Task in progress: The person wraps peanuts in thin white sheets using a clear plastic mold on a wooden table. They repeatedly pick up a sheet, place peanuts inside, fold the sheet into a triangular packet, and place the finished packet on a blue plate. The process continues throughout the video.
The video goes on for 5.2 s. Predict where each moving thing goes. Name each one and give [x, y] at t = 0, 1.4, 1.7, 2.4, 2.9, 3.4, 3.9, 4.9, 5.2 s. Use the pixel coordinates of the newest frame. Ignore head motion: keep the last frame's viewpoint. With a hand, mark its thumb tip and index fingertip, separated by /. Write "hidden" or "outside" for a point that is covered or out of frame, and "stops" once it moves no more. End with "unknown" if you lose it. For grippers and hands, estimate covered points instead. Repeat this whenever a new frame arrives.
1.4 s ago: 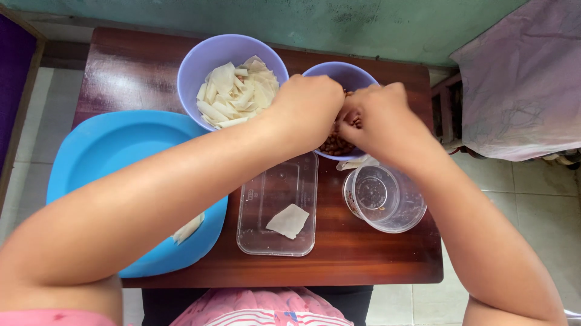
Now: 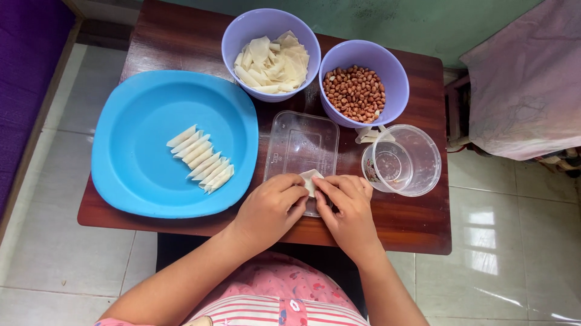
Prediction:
right hand: [317, 192]/[313, 182] [317, 198]/[316, 190] [314, 194]/[311, 190] [313, 197]/[308, 192] [311, 199]/[308, 196] [312, 197]/[309, 191] [314, 195]/[313, 190] stops

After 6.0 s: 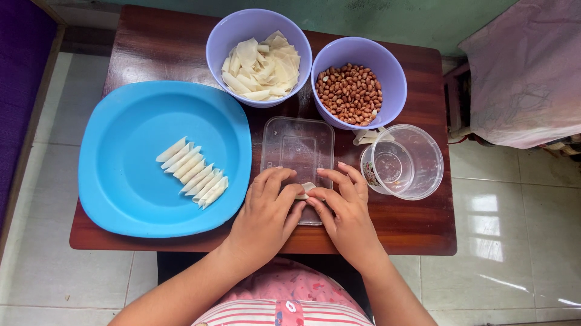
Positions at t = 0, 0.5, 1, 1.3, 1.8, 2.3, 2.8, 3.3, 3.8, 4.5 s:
left hand: [302, 202]/[299, 196] [301, 200]/[300, 194] [302, 199]/[299, 191] [303, 199]/[300, 191] [301, 200]/[297, 193] [301, 198]/[298, 193] [301, 200]/[300, 191] [301, 198]/[299, 193] [303, 198]/[305, 187] [302, 199]/[307, 177]

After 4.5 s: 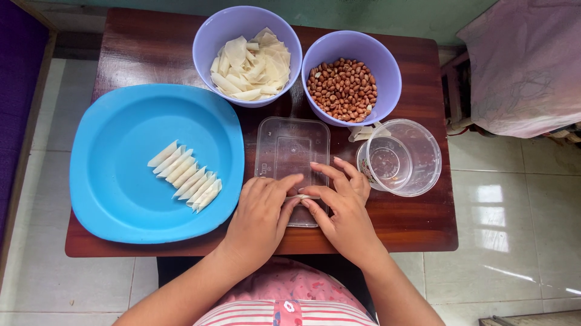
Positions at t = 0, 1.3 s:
left hand: [296, 199]/[300, 177] [301, 206]/[304, 199]

